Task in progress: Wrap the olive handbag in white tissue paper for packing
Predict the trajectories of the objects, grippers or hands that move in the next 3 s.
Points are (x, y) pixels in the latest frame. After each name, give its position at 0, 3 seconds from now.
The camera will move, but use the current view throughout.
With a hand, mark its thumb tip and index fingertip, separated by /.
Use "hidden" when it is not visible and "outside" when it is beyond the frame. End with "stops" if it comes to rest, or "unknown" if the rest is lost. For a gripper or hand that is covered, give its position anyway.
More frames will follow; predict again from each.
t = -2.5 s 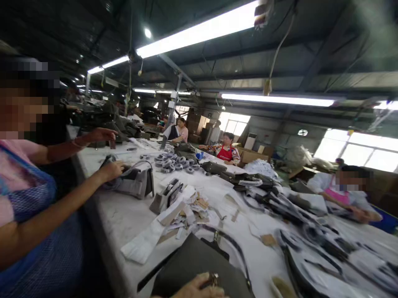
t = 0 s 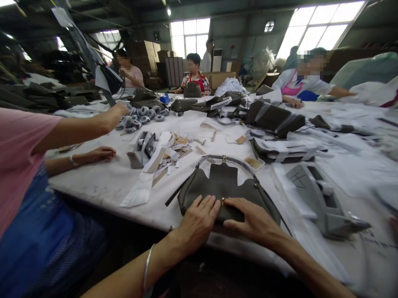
olive handbag: (225, 197) (212, 190)
left hand: (208, 215)/(217, 202) (201, 205)/(210, 199)
right hand: (230, 216)/(223, 202) (219, 206)/(212, 191)

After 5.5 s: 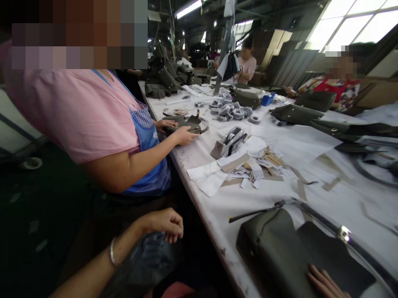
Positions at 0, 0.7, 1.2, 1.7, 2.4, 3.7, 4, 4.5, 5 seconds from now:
white tissue paper sheet: (298, 142) (298, 142) (298, 148) outside (341, 281) (318, 270) (314, 269) (320, 271) (320, 271)
left hand: (185, 234)/(181, 238) (279, 177)/(282, 173) (310, 161)/(312, 147) (374, 187)/outside outside (301, 293)/outside outside (303, 287)/(300, 281) (300, 293)/outside

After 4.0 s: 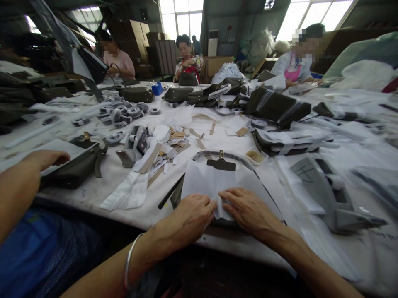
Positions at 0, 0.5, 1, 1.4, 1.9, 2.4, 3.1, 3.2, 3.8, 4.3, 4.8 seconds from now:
left hand: (212, 216)/(215, 212) (214, 202)/(213, 201) (215, 206)/(220, 205) (217, 207)/(222, 206) (218, 207)/(220, 206) (218, 207)/(217, 211) (219, 209)/(219, 209) (220, 209)/(218, 210) (218, 207)/(220, 205) (218, 204)/(219, 201) (216, 203)/(217, 199)
right hand: (226, 204)/(219, 195) (229, 207)/(221, 197) (227, 206)/(220, 200) (227, 207)/(220, 202) (227, 207)/(220, 200) (227, 208)/(220, 201) (228, 208)/(223, 204) (228, 208)/(222, 205) (228, 207)/(221, 204) (227, 211)/(221, 209) (223, 201)/(222, 204)

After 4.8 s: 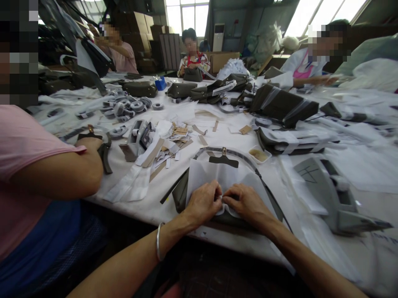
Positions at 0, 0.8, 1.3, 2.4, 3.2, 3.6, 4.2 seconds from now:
left hand: (217, 199)/(218, 195) (217, 200)/(221, 199) (217, 199)/(221, 198) (216, 201)/(223, 185) (215, 206)/(224, 201) (215, 211)/(221, 210) (213, 213)/(217, 214)
right hand: (225, 198)/(223, 200) (227, 197)/(225, 203) (226, 198)/(226, 201) (227, 198)/(219, 193) (227, 198)/(223, 201) (228, 203)/(224, 198) (224, 205)/(220, 200)

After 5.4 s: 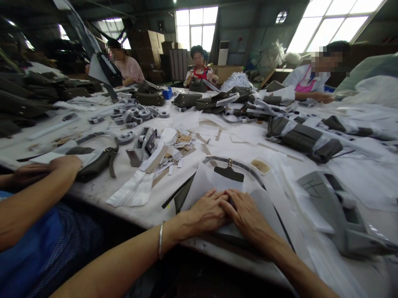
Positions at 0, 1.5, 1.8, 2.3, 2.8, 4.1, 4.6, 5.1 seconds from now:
left hand: (229, 217)/(234, 209) (226, 217)/(231, 198) (230, 244)/(234, 203) (217, 230)/(235, 210) (218, 222)/(231, 215) (212, 216)/(231, 203) (220, 222)/(232, 215) (218, 225)/(230, 217)
right hand: (223, 202)/(224, 190) (225, 207)/(226, 194) (222, 219)/(225, 196) (233, 241)/(225, 205) (240, 227)/(225, 208) (241, 217)/(231, 207) (249, 206)/(245, 199) (260, 171)/(258, 165)

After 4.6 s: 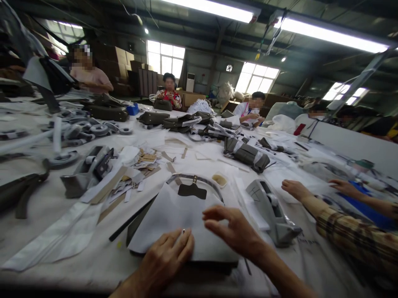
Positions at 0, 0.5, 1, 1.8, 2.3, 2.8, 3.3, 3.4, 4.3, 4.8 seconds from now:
olive handbag: (185, 228) (185, 228) (185, 228) (190, 211) (188, 214) (183, 200) (182, 200) (185, 200) (182, 212) (180, 224)
white tissue paper sheet: (183, 223) (183, 223) (183, 223) (168, 205) (167, 206) (157, 197) (156, 198) (158, 197) (180, 205) (170, 213)
narrow translucent paper strip: hidden hidden hidden hidden (245, 225) (226, 221) (201, 249) (205, 255) (206, 283) (205, 180)
left hand: (181, 249)/(194, 237) (180, 253)/(192, 240) (172, 242)/(192, 231) (160, 230)/(178, 210) (163, 235)/(184, 212) (163, 217)/(172, 196) (163, 218)/(172, 197) (163, 220)/(175, 199) (177, 227)/(190, 216) (177, 249)/(192, 238)
right hand: (207, 222)/(204, 216) (220, 185)/(218, 180) (230, 197)/(228, 199) (258, 230)/(255, 221) (237, 233)/(233, 230) (225, 223)/(224, 212) (189, 235)/(188, 213) (191, 224)/(190, 211) (217, 281)/(212, 273) (199, 188)/(198, 188)

